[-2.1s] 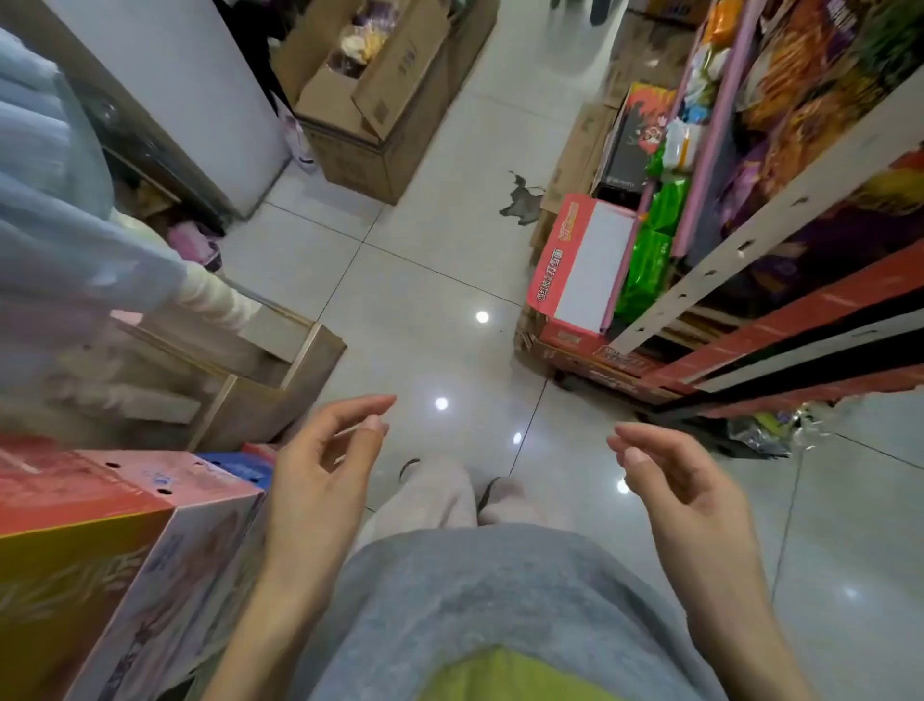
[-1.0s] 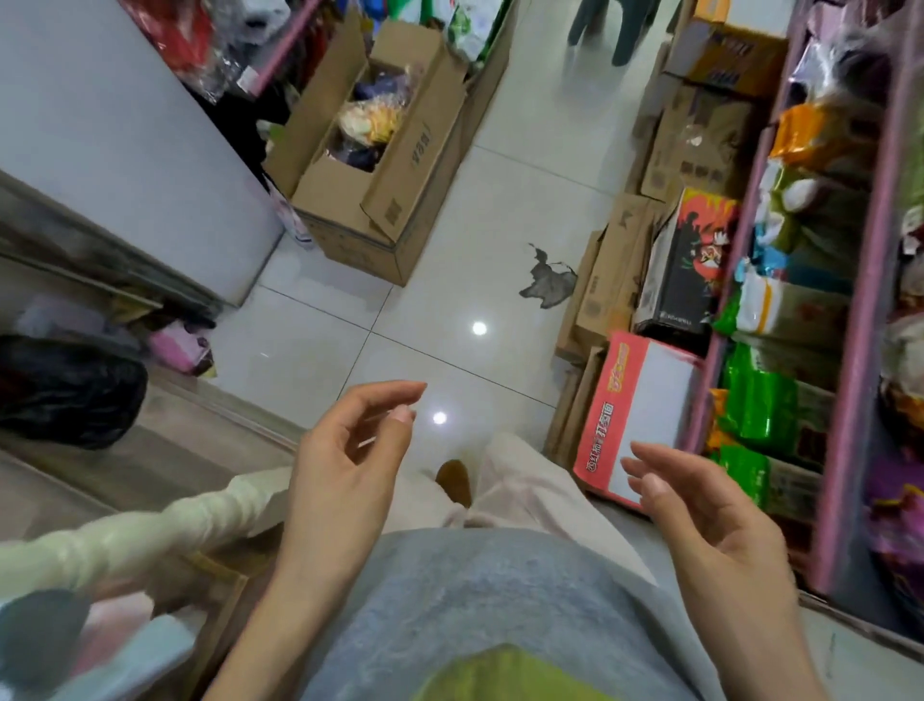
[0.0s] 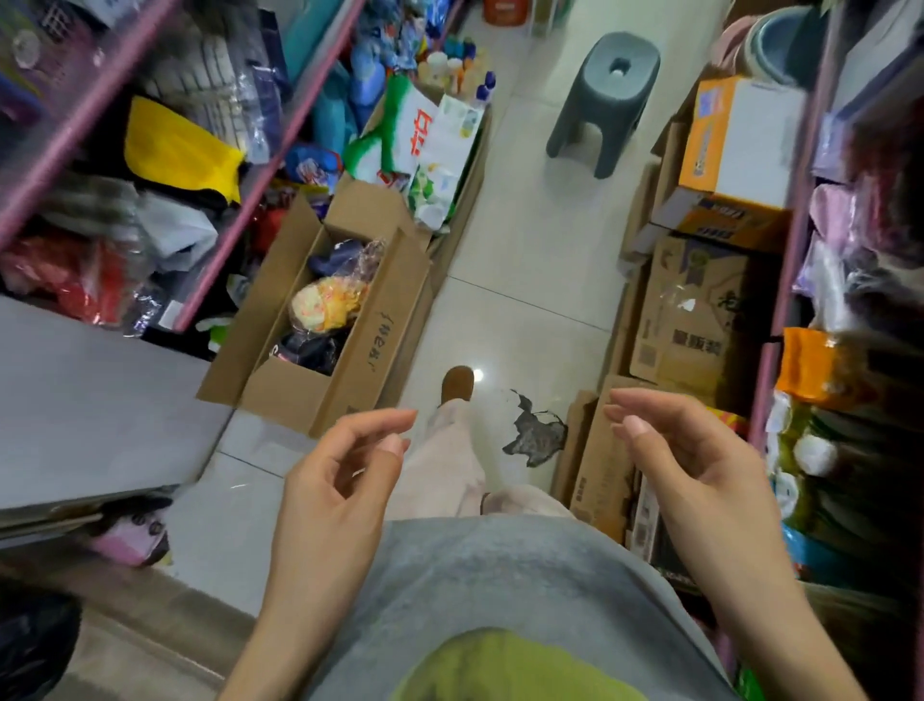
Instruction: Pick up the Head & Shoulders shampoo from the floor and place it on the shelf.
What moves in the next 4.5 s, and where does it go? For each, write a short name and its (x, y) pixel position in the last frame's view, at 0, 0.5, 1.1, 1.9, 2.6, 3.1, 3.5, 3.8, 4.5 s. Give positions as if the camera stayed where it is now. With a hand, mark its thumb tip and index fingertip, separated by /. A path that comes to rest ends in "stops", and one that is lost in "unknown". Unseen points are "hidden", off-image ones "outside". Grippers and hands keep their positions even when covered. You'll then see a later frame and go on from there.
left hand: (395, 440)/(413, 413) (403, 82)/(428, 56) outside outside outside outside outside outside outside
right hand: (624, 423)/(607, 396) (590, 129)/(582, 100) outside outside outside outside outside outside outside

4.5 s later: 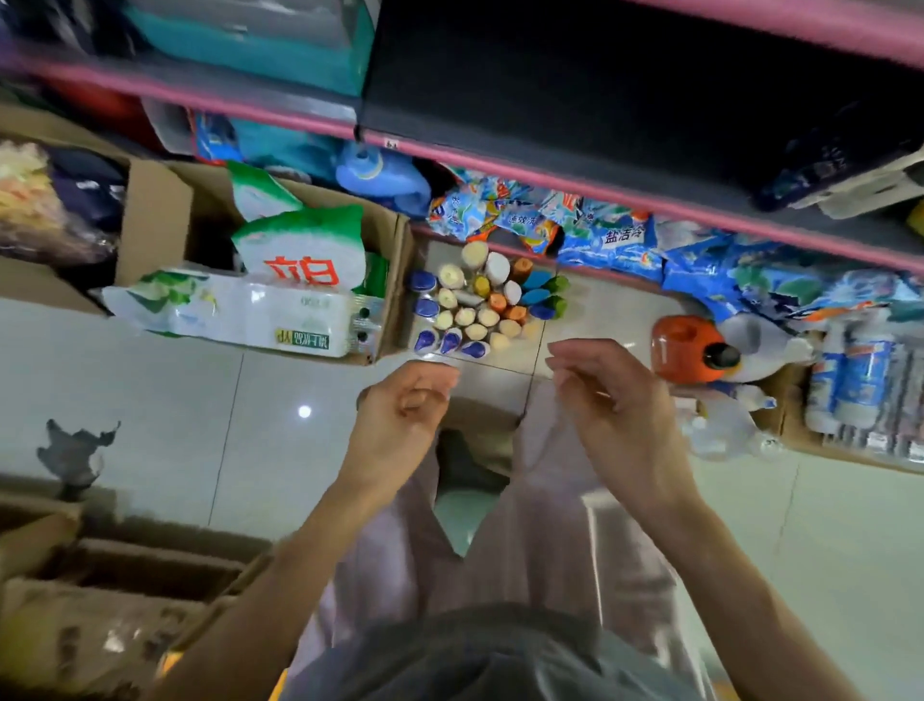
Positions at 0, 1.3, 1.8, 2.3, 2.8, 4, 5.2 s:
white Head & Shoulders pump bottle with pink flower: (474, 350) (470, 364) (476, 382) (448, 392) (429, 362) (402, 319) (457, 269)
white Head & Shoulders pump bottle with pink flower: (450, 343) (450, 343) (450, 343) hidden hidden (454, 349) (693, 141)
left hand: (440, 394)/(460, 375) (454, 369)/(446, 352) (472, 392)/(464, 360) (466, 397)/(458, 379) (444, 367)/(435, 351) (415, 314)/(406, 309) (473, 270)/(463, 248)
right hand: (561, 372)/(547, 350) (475, 366)/(469, 351) (477, 368)/(473, 353) (441, 367)/(436, 356) (444, 322)/(441, 328) (454, 341)/(457, 327) (693, 231)/(674, 222)

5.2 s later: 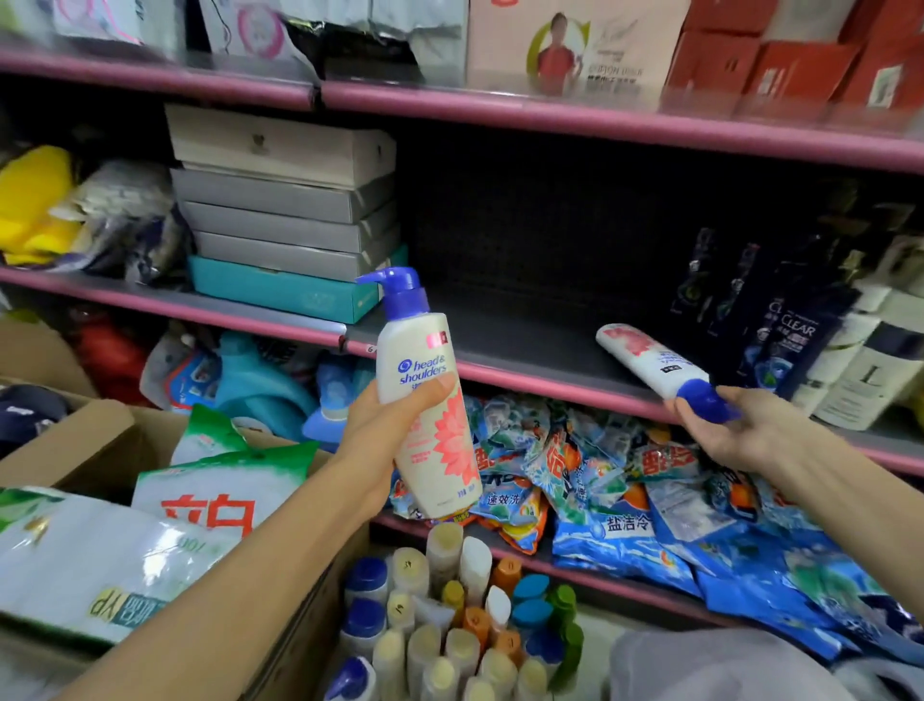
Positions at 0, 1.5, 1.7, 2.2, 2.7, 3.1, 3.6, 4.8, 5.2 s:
white Head & Shoulders pump bottle with pink flower: (426, 405) (470, 462) (472, 456) (457, 291) (444, 265) (442, 255) (447, 232) stops
white Head & Shoulders pump bottle with pink flower: (661, 370) (651, 346) stops
left hand: (449, 386)/(437, 377) (508, 433)/(508, 418) (511, 437)/(505, 404) (468, 334)/(435, 313) (435, 317)/(431, 296) (439, 303)/(424, 285) (433, 275)/(435, 270) (429, 278)/(430, 263) (468, 299)/(484, 288)
right hand: (706, 387)/(679, 400) (483, 403)/(469, 393) (480, 413)/(466, 392) (460, 261)/(459, 254) (437, 284)/(456, 264) (432, 303)/(448, 279) (441, 273)/(457, 262) (447, 273)/(467, 268) (571, 339)/(588, 280)

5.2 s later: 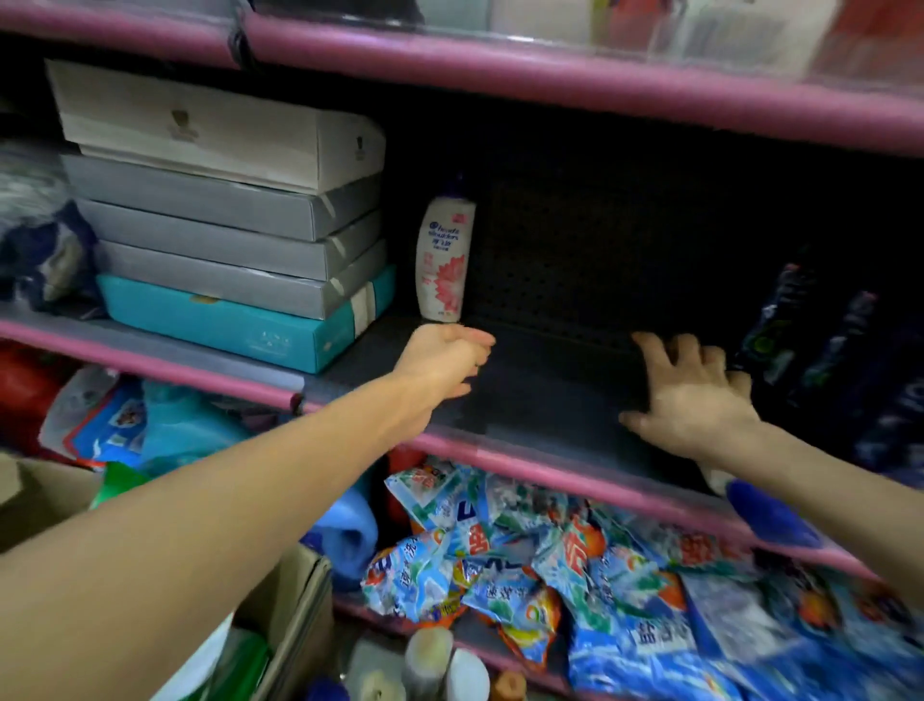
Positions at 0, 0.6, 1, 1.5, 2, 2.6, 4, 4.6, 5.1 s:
white Head & Shoulders pump bottle with pink flower: (729, 484) (732, 418) (634, 666) outside outside outside (410, 338) (423, 299) (433, 269)
left hand: (477, 358)/(500, 343) (552, 559)/(552, 480) (497, 625)/(503, 488) outside outside outside (420, 397)/(385, 360) (428, 364)/(394, 327) (422, 326)/(406, 310)
right hand: (616, 414)/(642, 331) (704, 404)/(710, 395) outside/(563, 641) (398, 589)/(366, 597) (343, 515)/(301, 522) (342, 513)/(298, 513) (401, 374)/(416, 344) (410, 358)/(429, 340) (435, 331)/(455, 316)

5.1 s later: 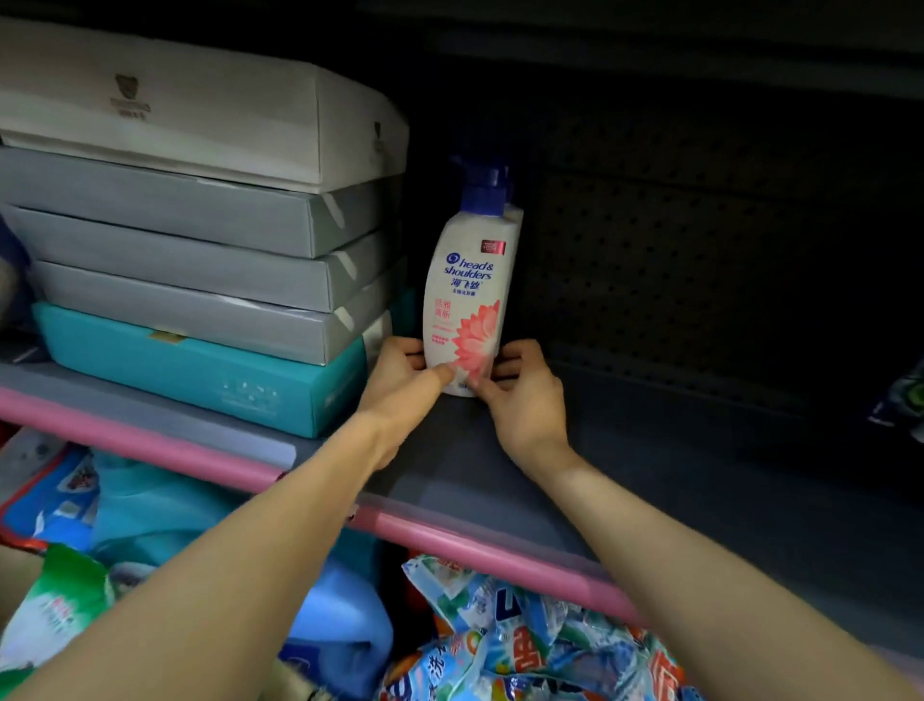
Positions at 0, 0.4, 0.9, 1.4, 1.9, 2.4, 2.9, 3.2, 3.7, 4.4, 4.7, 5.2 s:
white Head & Shoulders bottle with blue flip cap: outside outside outside outside outside outside outside outside outside outside outside (882, 566)
left hand: (454, 366)/(432, 344) (449, 377)/(465, 339) (441, 389)/(470, 347) (442, 392)/(466, 332) (439, 390)/(441, 337) (422, 442)/(440, 419) outside outside outside outside outside unknown
right hand: (471, 372)/(495, 352) (492, 362)/(486, 357) (465, 370)/(485, 332) (462, 370)/(485, 334) (460, 371)/(488, 334) (491, 481)/(483, 437) outside outside outside outside outside outside

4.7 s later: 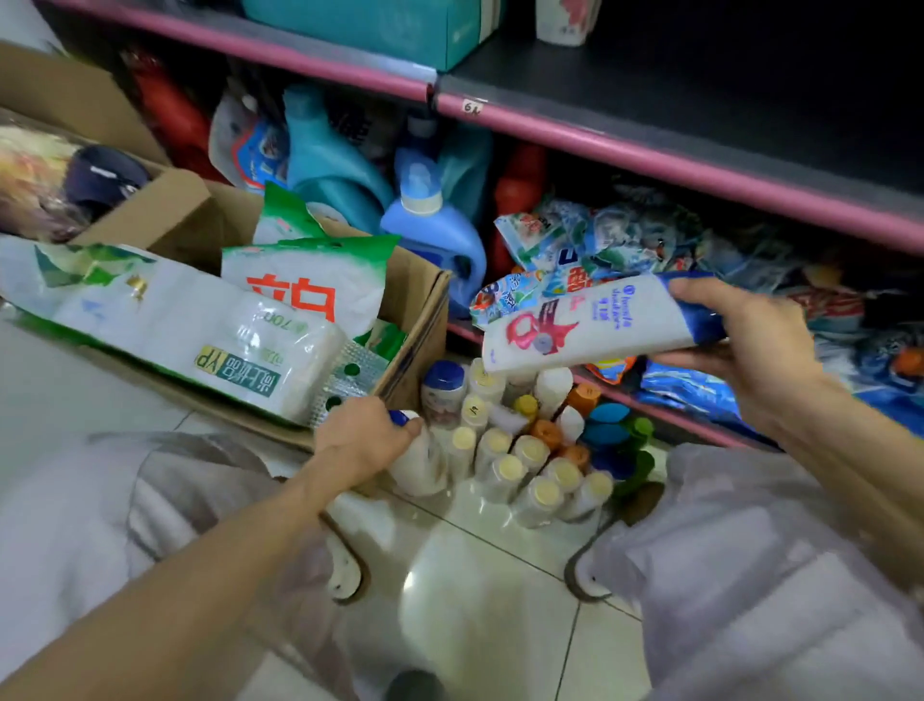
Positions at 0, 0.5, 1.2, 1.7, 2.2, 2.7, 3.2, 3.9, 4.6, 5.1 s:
white Head & Shoulders pump bottle with lemon label: (414, 455) (432, 417) (635, 256) (632, 323) (638, 337) (678, 308) outside outside outside outside
white Head & Shoulders bottle with blue flip cap: (599, 324) (865, 160) (888, 142) stops
left hand: (424, 414)/(383, 429) (448, 331)/(378, 364) (666, 136)/(538, 181) (615, 95)/(628, 123) (620, 84)/(650, 105) (660, 151)/(645, 198) (709, 195)/(662, 132) (561, 0)/outside (528, 38)/(523, 6) (532, 54)/outside
right hand: (671, 285)/(672, 300) outside (607, 377)/(601, 239) (542, 378)/(557, 315) (543, 384)/(564, 315) (566, 348)/(583, 293) (622, 87)/(623, 66) outside (541, 43)/(569, 10) (556, 40)/(582, 10)

